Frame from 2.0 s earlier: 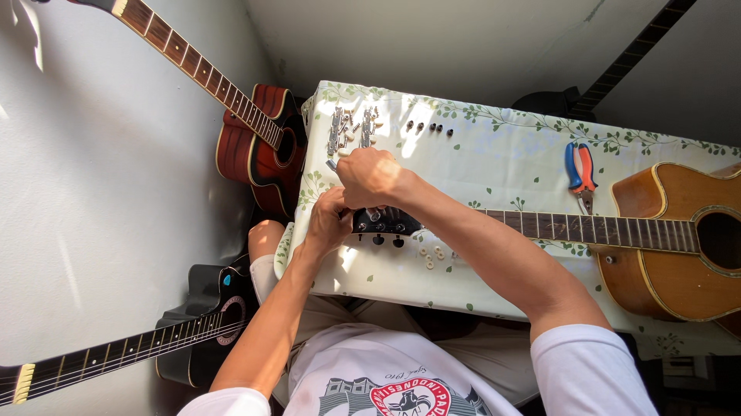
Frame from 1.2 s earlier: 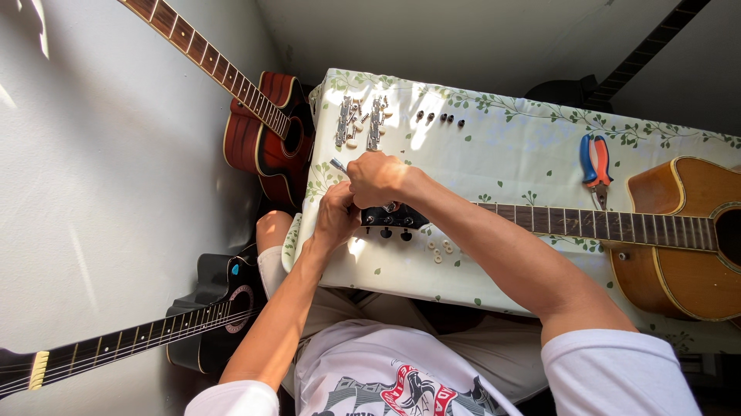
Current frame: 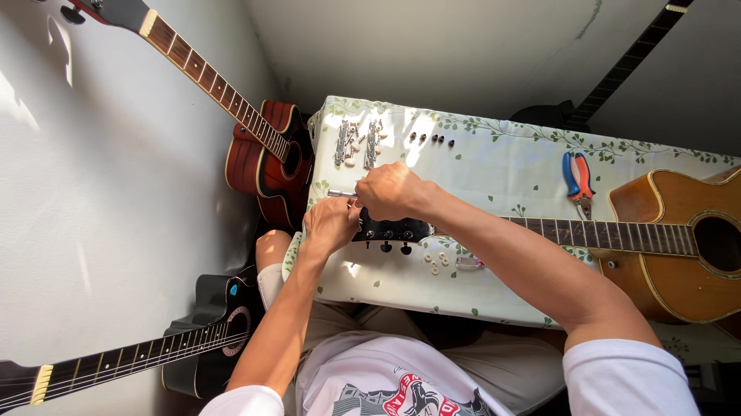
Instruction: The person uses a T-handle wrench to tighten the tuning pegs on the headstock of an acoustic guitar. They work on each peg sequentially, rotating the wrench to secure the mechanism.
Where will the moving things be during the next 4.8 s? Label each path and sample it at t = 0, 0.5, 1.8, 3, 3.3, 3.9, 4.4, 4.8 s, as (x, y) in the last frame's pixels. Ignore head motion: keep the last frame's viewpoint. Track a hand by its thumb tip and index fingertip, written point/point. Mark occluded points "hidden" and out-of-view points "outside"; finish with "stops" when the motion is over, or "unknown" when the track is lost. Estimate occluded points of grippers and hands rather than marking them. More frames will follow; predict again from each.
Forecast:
silver T-handle socket wrench: (368, 196) (366, 195) (363, 198) (369, 178) (364, 184) stops
left hand: (358, 205)/(353, 216) (369, 210)/(369, 204) (366, 218)/(365, 208) (367, 212)/(365, 207) (371, 216)/(366, 208) (362, 212)/(361, 197) (369, 209)/(375, 207) (369, 210)/(374, 207)
right hand: (371, 202)/(378, 205) (370, 206)/(373, 204) (369, 209)/(364, 201) (365, 182)/(371, 185) (358, 191)/(371, 192) (361, 203)/(371, 201) (364, 193)/(372, 196) (360, 202)/(370, 198)

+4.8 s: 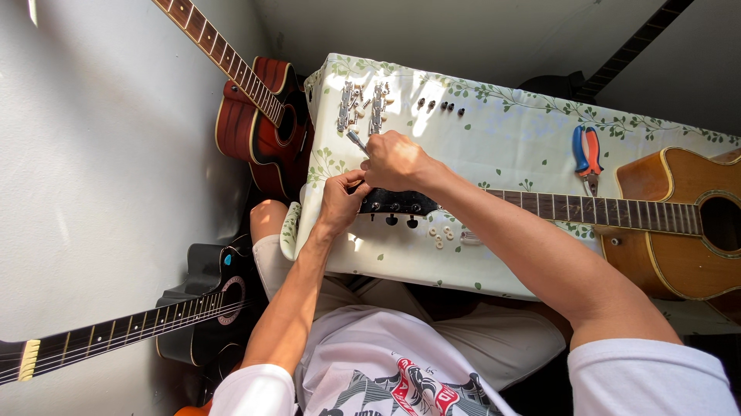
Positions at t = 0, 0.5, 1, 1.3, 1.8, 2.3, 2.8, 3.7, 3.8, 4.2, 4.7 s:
silver T-handle socket wrench: (372, 157) (368, 168) (374, 158) (372, 163) (375, 156) (370, 158) (375, 165) (377, 160) (379, 157) (395, 164) (402, 173)
left hand: (375, 180)/(380, 177) (369, 185)/(375, 181) (372, 182)/(371, 173) (368, 185)/(367, 172) (371, 181)/(370, 170) (368, 181)/(371, 172) (372, 183)/(372, 186) (372, 181)/(368, 175) (374, 181)/(373, 171) (392, 188)/(388, 178) (398, 183)/(397, 188)
right hand: (366, 172)/(377, 168) (368, 183)/(375, 177) (375, 174)/(375, 177) (375, 178)/(376, 181) (368, 166)/(385, 168) (371, 169)/(384, 176) (371, 181)/(371, 175) (379, 177)/(379, 173) (385, 177)/(391, 174) (391, 171)/(408, 169) (394, 178)/(406, 177)

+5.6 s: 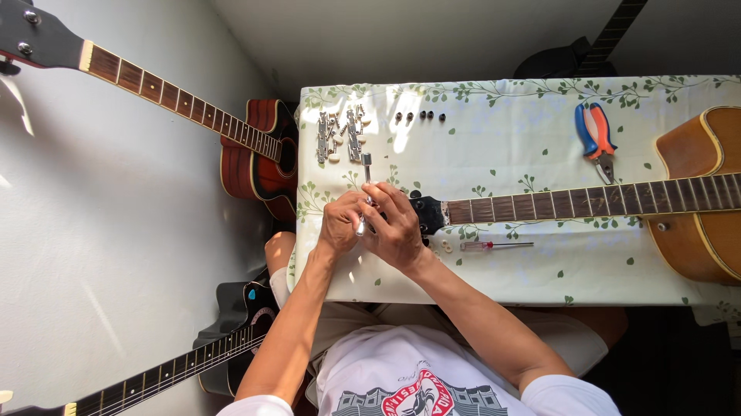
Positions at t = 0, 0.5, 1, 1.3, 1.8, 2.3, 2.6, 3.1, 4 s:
left hand: (378, 214)/(376, 218) (370, 205)/(372, 218) (371, 206)/(376, 213) (375, 209)/(376, 204) (375, 212)/(375, 210) (385, 213)/(381, 210) (378, 210)/(371, 208) (369, 217)/(359, 212) (373, 205)/(379, 205)
right hand: (353, 213)/(359, 204) (358, 201)/(356, 194) (360, 203)/(359, 195) (365, 197)/(360, 195) (359, 202)/(354, 191) (389, 210)/(378, 183) (368, 212)/(366, 203) (394, 202)/(374, 195) (374, 202)/(383, 198)

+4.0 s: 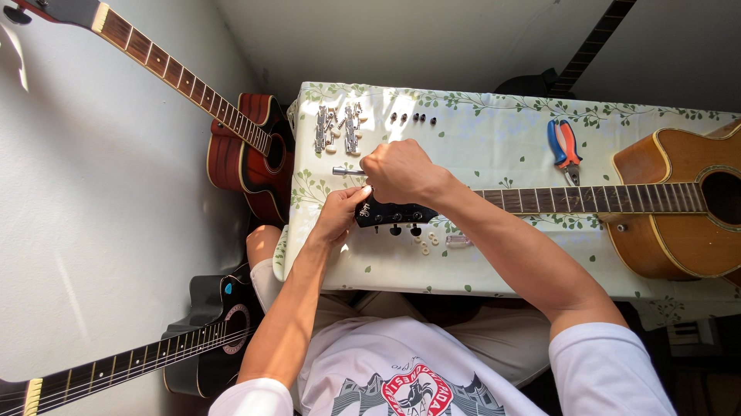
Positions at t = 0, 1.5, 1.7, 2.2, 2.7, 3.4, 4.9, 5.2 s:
silver T-handle socket wrench: (373, 173) (381, 177) (384, 176) (379, 167) (376, 174) (372, 175) (368, 189) (370, 180)
right hand: (376, 184)/(385, 180) (374, 195)/(376, 191) (377, 194)/(378, 192) (380, 183)/(376, 172) (381, 184)/(375, 174) (378, 196)/(387, 191) (368, 193)/(377, 197) (372, 190)/(369, 188)

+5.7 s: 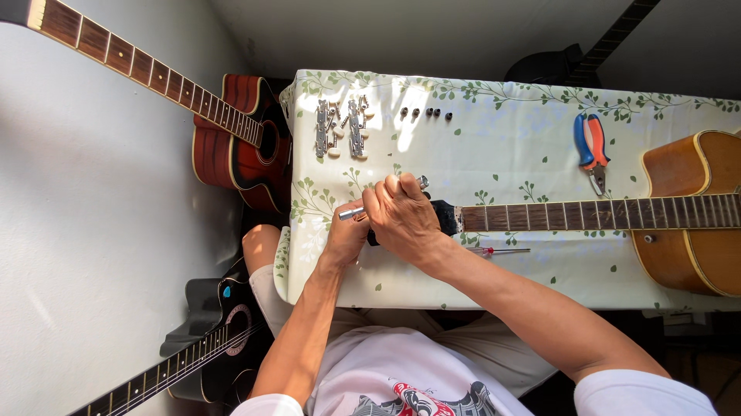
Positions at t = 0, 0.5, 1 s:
left hand: (379, 218)/(377, 217) (385, 212)/(386, 201) (374, 210)/(377, 201)
right hand: (385, 209)/(381, 210) (393, 213)/(382, 212) (377, 193)/(373, 195)

